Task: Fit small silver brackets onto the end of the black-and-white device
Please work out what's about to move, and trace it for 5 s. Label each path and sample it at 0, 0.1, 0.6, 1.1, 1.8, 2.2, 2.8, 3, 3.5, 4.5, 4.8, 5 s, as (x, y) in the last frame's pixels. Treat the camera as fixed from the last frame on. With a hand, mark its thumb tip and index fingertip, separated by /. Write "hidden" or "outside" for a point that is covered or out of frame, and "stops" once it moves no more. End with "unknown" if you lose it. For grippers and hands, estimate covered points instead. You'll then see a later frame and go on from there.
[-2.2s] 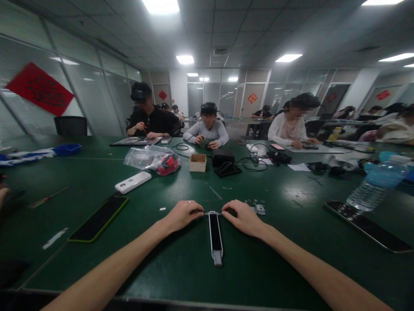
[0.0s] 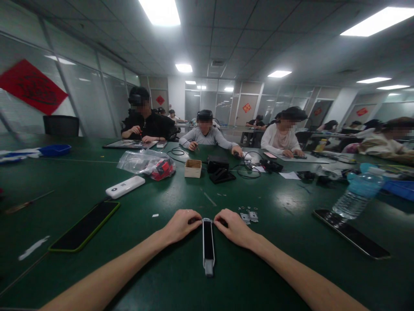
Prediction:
right hand: (216, 222)/(215, 225) (216, 223)/(215, 224) (216, 222)/(215, 223) (216, 223)/(215, 224) (263, 206)/(260, 207) (260, 213)/(255, 212) (260, 215)/(260, 217) (258, 216)/(261, 217) (257, 206)/(254, 206) (218, 222)/(216, 220) stops

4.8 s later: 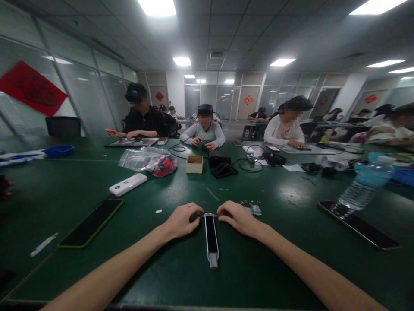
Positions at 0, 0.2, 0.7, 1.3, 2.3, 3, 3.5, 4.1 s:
small silver bracket: (256, 210) (256, 210) (256, 210) (256, 210) (256, 210) (256, 210) (258, 209) (270, 212)
right hand: (220, 218)/(218, 216) (220, 218)/(219, 215) (219, 219)/(217, 216) (216, 219)/(214, 216) (216, 219)/(215, 217) (261, 205)/(260, 203) (260, 215)/(254, 206) (272, 211)/(268, 207)

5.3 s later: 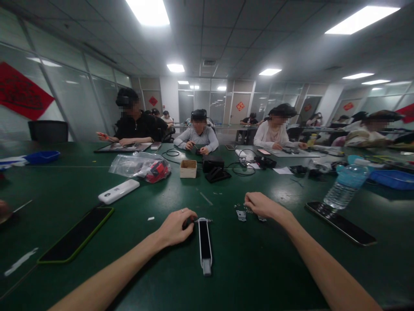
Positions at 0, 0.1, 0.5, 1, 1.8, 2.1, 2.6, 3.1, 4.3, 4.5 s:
left hand: (191, 225)/(197, 221) (191, 225)/(197, 220) (197, 224)/(200, 215) (201, 226)/(203, 222) (191, 224)/(193, 222) stops
right hand: (247, 203)/(247, 206) (241, 200)/(240, 202) (211, 219)/(206, 220) (207, 224)/(203, 223) (214, 221)/(210, 221) stops

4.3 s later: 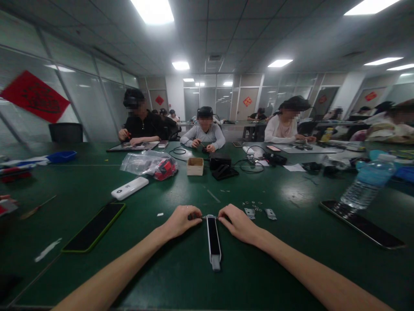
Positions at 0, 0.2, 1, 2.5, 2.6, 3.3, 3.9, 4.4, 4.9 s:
black-and-white elongated device: (213, 241) (214, 241) (215, 241) (220, 243) (219, 244) (222, 242) (222, 242) (217, 242) (215, 243)
left hand: (201, 221)/(202, 219) (201, 221)/(202, 219) (202, 223)/(202, 222) (201, 231)/(200, 230) (202, 230)/(200, 230) (200, 229)/(201, 235) (201, 228)/(201, 230) (200, 222)/(202, 221) (201, 222)/(202, 222)

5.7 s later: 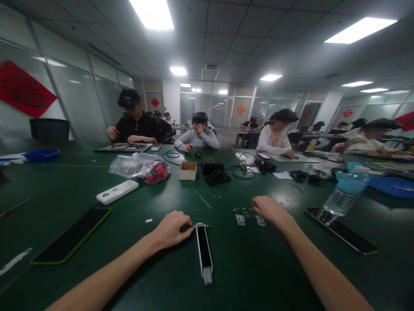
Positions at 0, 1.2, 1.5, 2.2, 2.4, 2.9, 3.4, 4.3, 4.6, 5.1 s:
right hand: (257, 207)/(255, 209) (245, 201)/(245, 204) (236, 204)/(236, 207) (255, 207)/(254, 209) (249, 213)/(249, 214) (249, 214)/(248, 217) (234, 210)/(230, 210) (212, 227)/(208, 225) stops

